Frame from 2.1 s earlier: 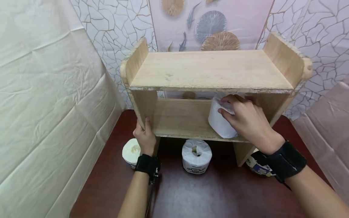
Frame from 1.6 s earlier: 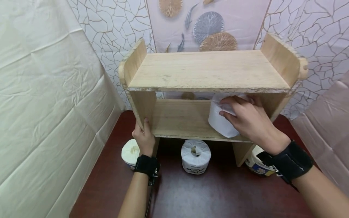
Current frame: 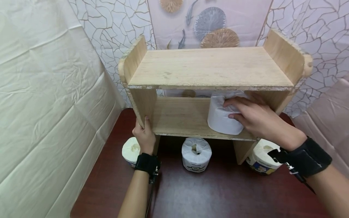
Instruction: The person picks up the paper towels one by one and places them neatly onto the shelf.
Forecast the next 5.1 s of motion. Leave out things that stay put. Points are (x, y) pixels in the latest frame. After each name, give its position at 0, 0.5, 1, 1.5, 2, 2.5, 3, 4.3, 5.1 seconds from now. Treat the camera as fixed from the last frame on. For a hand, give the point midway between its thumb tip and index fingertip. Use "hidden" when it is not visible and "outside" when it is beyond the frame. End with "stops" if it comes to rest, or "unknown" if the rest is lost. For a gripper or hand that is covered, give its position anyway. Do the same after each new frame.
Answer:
right hand: (229, 111) (228, 109) (222, 100) (219, 98) (219, 101) (217, 102) (219, 100) (223, 101) (223, 104)

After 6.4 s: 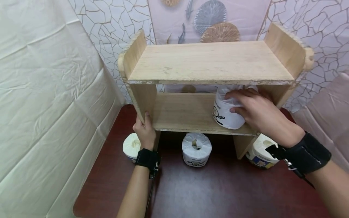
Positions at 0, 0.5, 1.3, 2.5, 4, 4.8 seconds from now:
right hand: (231, 104) (232, 107) (231, 97) (222, 97) (226, 96) (221, 97)

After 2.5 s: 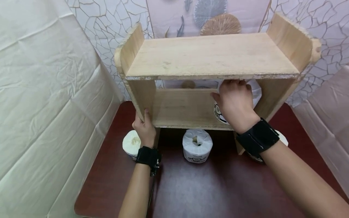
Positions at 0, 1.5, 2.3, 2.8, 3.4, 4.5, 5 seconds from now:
right hand: (223, 93) (227, 92) (222, 93) (224, 95) (230, 95) (229, 99) (229, 100)

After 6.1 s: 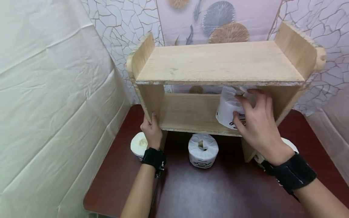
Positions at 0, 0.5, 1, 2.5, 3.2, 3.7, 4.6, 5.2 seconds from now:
left hand: (158, 111) (159, 112) (159, 113) (159, 112) (150, 116) (151, 129) (155, 139) (154, 137)
right hand: (239, 105) (257, 108) (287, 103) (293, 88) stops

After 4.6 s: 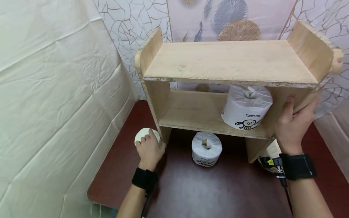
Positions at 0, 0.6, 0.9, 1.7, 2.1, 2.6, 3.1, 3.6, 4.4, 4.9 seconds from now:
cream paper roll with yellow label: (148, 142) (149, 141) (150, 142) (146, 147) (146, 148) (147, 147) (151, 146) (156, 142) (165, 134) (166, 129)
left hand: (159, 135) (159, 134) (158, 135) (156, 141) (157, 143) (159, 143) (164, 142) (169, 138) (177, 132) (179, 127)

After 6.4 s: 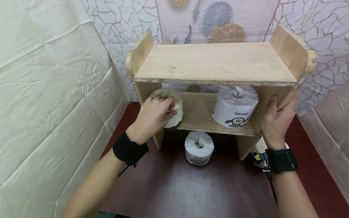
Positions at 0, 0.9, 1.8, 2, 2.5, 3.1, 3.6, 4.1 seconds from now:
left hand: (176, 112) (174, 105) (182, 93) (183, 94) (182, 93) (179, 93) (180, 95) (183, 97)

